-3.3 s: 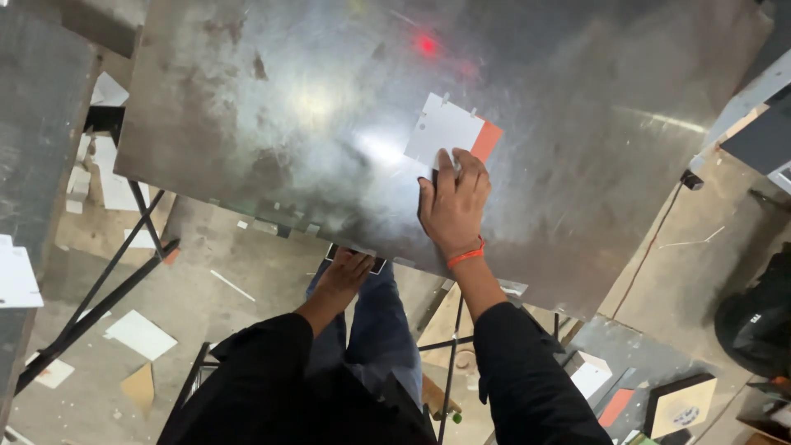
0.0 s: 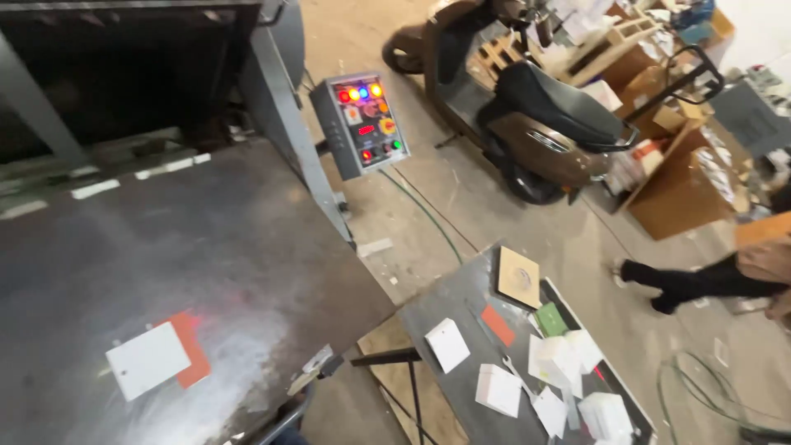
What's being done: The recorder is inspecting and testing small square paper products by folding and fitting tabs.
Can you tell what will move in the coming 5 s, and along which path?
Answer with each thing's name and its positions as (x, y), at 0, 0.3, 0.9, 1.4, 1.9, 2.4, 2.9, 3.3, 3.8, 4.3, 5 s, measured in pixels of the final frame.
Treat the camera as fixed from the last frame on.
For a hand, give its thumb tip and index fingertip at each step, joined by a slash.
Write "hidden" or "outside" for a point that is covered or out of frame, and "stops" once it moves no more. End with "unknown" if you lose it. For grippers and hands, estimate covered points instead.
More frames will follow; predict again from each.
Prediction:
white square paper tag with hole: (148, 360) (148, 360) outside outside outside outside outside (650, 436) (645, 437) (647, 444) (634, 444)

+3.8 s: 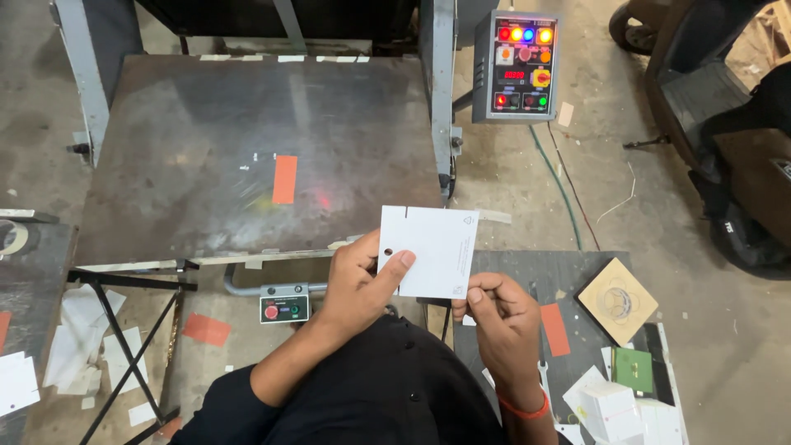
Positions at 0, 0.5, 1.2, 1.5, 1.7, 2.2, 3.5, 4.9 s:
white square paper tag with hole: (428, 252) (426, 259) (417, 254) (415, 254) (412, 254) (407, 252) (349, 237) (271, 230)
left hand: (409, 252)/(417, 243) (407, 260)/(414, 252) (399, 255)/(409, 247) (396, 255)/(406, 244) (395, 255)/(405, 244) (390, 253)/(400, 244) (333, 247)/(335, 241) (255, 245)/(261, 248)
right hand: (474, 290)/(463, 288) (469, 293)/(458, 289) (467, 290)/(455, 286) (467, 286)/(452, 285) (467, 286)/(451, 285) (465, 286)/(449, 286) (537, 332)/(535, 329) (394, 363)/(396, 363)

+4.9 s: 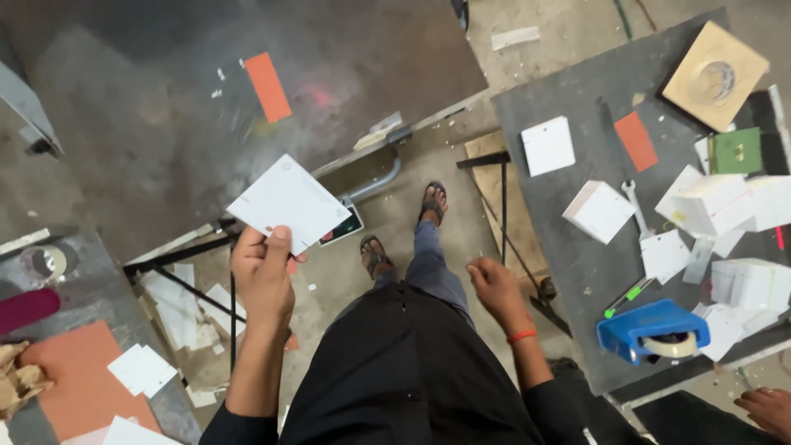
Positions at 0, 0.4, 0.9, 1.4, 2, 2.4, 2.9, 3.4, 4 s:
white square paper tag with hole: (288, 205) (307, 215) (388, 236) (407, 282) (406, 285) (410, 278) (423, 257) (460, 241) (271, 132)
left hand: (281, 226)/(289, 223) (294, 231)/(306, 234) (372, 261)/(378, 258) (378, 290)/(386, 289) (376, 296)/(384, 295) (382, 292)/(389, 292) (397, 273)/(405, 273) (436, 258)/(440, 252) (274, 154)/(281, 155)
right hand: (471, 267)/(473, 265) (423, 287)/(423, 282) (446, 274)/(436, 273) (453, 276)/(445, 279) (454, 277)/(448, 280) (458, 281)/(449, 282) (468, 276)/(461, 276) (506, 257)/(498, 257) (448, 246)/(447, 249)

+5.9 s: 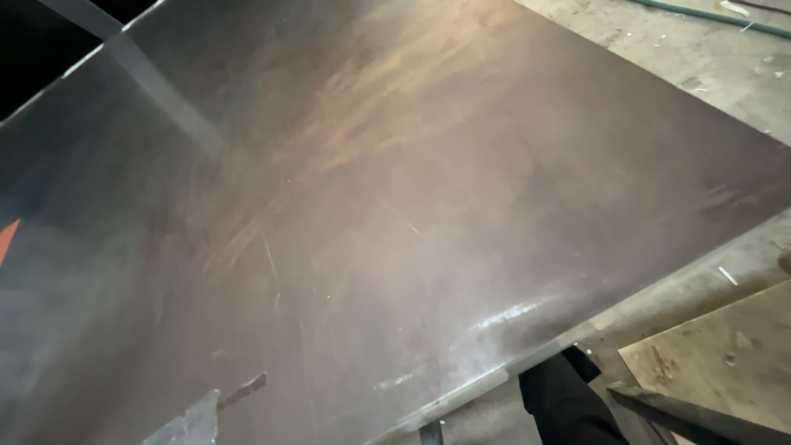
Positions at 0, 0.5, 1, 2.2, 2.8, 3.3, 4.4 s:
right hand: (430, 275)/(427, 277) (486, 319)/(481, 322) unknown

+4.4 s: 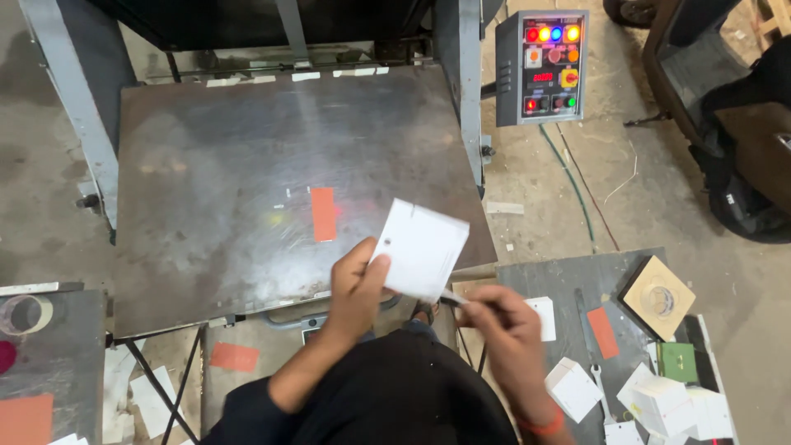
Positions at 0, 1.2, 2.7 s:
white square paper tag with hole: (419, 250) (443, 270) (451, 260)
left hand: (382, 251)/(393, 260) (417, 249)/(404, 253) (450, 256)/(441, 245)
right hand: (469, 304)/(465, 301) (501, 285)/(494, 286) (509, 273)/(503, 274)

